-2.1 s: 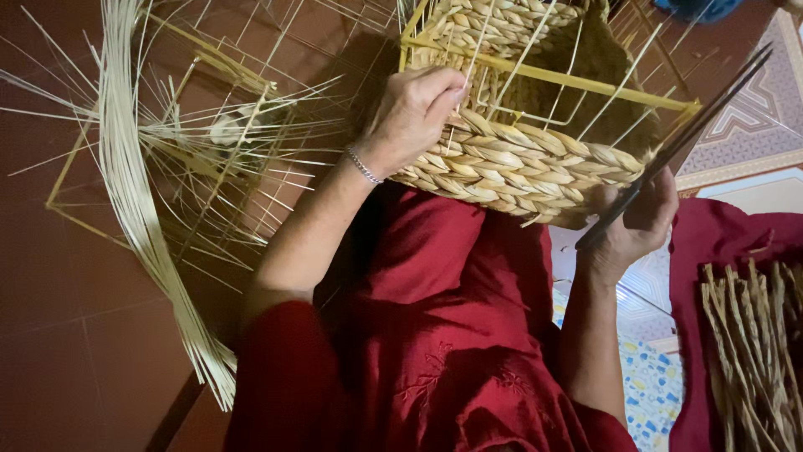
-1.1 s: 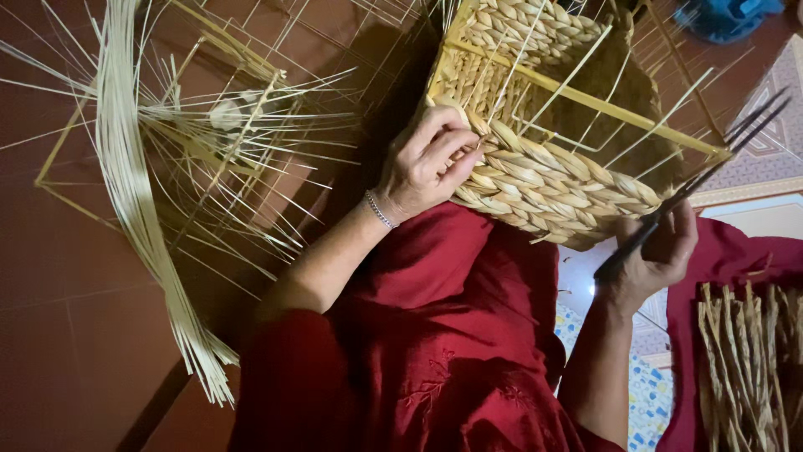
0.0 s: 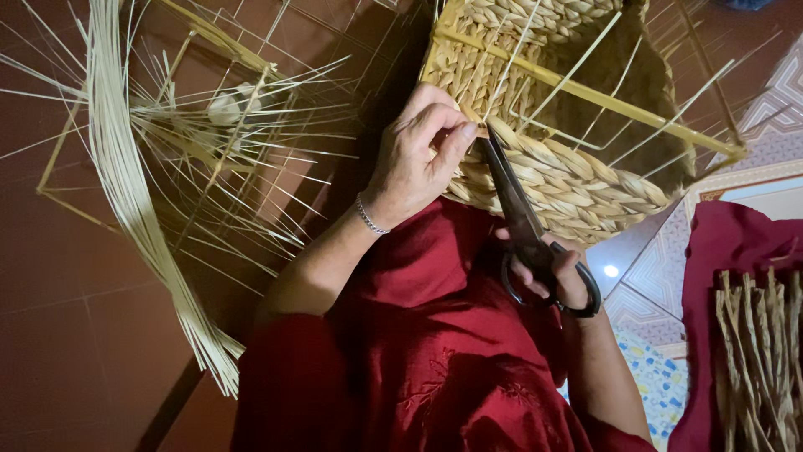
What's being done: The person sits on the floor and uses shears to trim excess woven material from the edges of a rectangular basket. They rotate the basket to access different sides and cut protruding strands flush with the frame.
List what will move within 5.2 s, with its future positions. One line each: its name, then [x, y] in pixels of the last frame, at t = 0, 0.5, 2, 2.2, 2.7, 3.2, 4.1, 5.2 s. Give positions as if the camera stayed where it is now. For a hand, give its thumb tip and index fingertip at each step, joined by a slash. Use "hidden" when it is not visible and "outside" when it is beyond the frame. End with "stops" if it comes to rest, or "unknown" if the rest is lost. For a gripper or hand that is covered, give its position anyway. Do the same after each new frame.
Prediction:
rectangular woven basket with yellow wire frame: [561, 116] [577, 123] [565, 154] [562, 153] [576, 162] [578, 168] [571, 163] [572, 146]
large black-handled shears: [527, 229] [564, 260] [595, 322] [595, 321] [588, 326] [573, 300] [617, 342] [602, 299]
left hand: [472, 127]/[459, 125] [463, 135]/[458, 131] [545, 256]/[542, 266] [538, 252]/[535, 264] [503, 229]/[500, 215] [511, 220]/[511, 218] [526, 242]/[525, 237] [588, 212]/[597, 208]
right hand: [574, 256]/[502, 233] [596, 295]/[550, 280] [612, 346]/[575, 323] [615, 347]/[578, 328] [633, 372]/[564, 318] [609, 330]/[549, 298] [652, 395]/[597, 340] [604, 332]/[588, 299]

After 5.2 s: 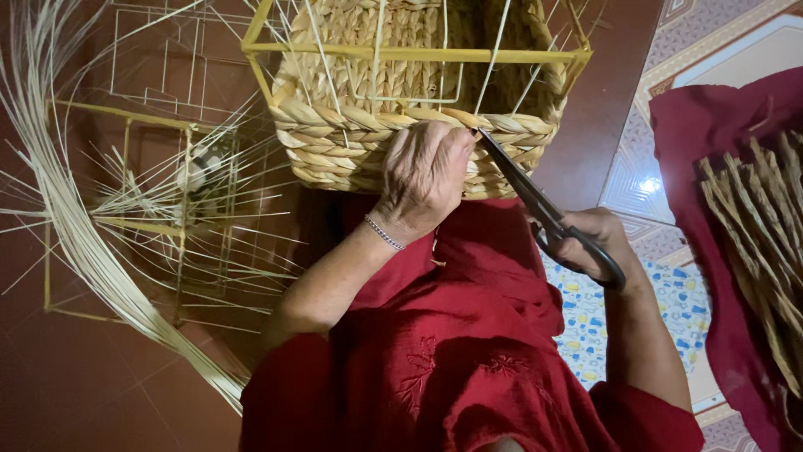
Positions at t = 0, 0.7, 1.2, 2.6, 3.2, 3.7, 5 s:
rectangular woven basket with yellow wire frame: [418, 90] [419, 87] [428, 85] [411, 54] [408, 22] outside [524, 7]
large black-handled shears: [550, 216] [553, 217] [601, 230] [590, 193] stops
left hand: [469, 144]/[467, 138] [466, 157]/[463, 151] [410, 119]/[407, 107] [301, 119]/[300, 111] [282, 120]/[299, 124] [255, 62]/[273, 27] [320, 57]/[310, 38]
right hand: [558, 248]/[541, 221] [560, 254]/[551, 221] [624, 271]/[593, 219] [501, 165]/[522, 111] [496, 166]/[507, 138] [439, 207]/[485, 158] [640, 121]/[686, 101]

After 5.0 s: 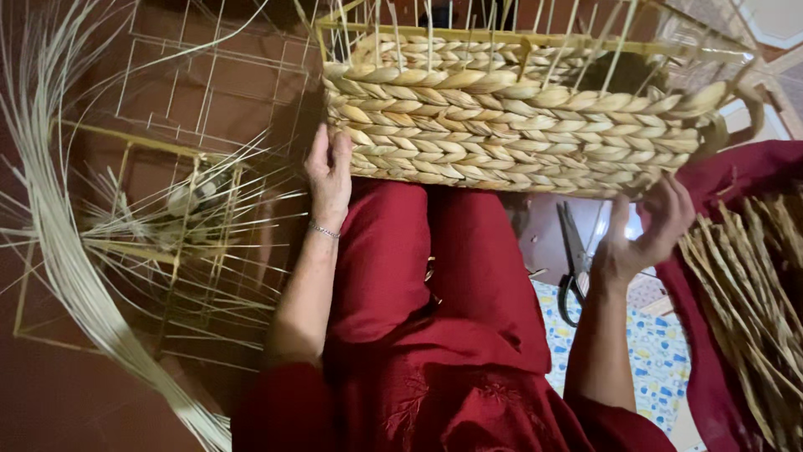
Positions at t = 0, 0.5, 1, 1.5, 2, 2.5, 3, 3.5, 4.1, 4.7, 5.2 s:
rectangular woven basket with yellow wire frame: [521, 107] [508, 122] [492, 129] [498, 124] [509, 127] [509, 128] [503, 130] [498, 129] [501, 125] [485, 130] [481, 131]
large black-handled shears: [578, 264] [591, 275] [581, 276] [603, 304] [561, 259] [544, 248] [549, 239] [565, 226] [560, 228] [518, 233] [491, 219]
left hand: [344, 137]/[335, 120] [343, 147]/[329, 134] [327, 153]/[308, 132] [478, 156]/[482, 141] [489, 159]/[494, 143] [436, 111]/[426, 89] [438, 114]/[430, 83] [438, 114]/[436, 87] [408, 122]/[407, 96] [408, 143]/[403, 134] [410, 146]/[401, 140]
right hand: [623, 199]/[660, 186] [597, 289]/[610, 277] [580, 296]/[599, 280] [617, 317]/[591, 296] [574, 296]/[543, 255] [544, 283]/[558, 232] [535, 274]/[563, 225] [599, 248]/[590, 210] [557, 268]/[576, 212] [525, 267]/[520, 217] [525, 232]/[509, 246]

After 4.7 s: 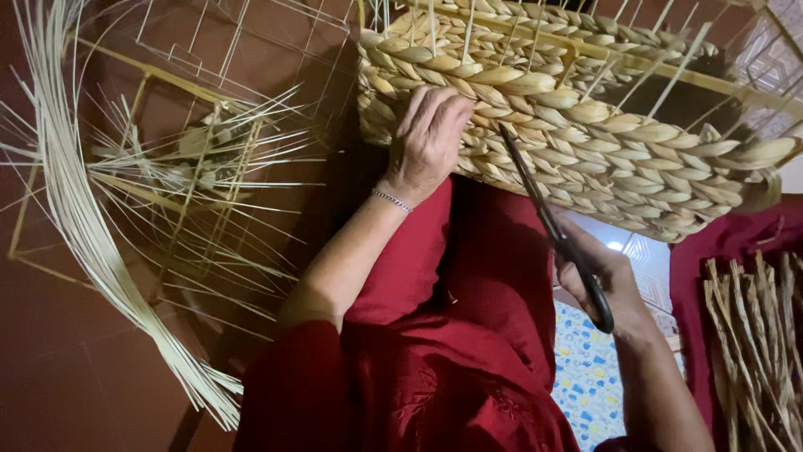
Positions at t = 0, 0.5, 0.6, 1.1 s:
large black-handled shears: [558, 236] [536, 217] stops
left hand: [467, 113]/[468, 101] [468, 117]/[462, 109] [468, 117]/[463, 109] [444, 115]/[439, 109]
right hand: [555, 272]/[557, 219] [568, 237]/[539, 246] [566, 233]/[539, 244] [546, 240]/[540, 245]

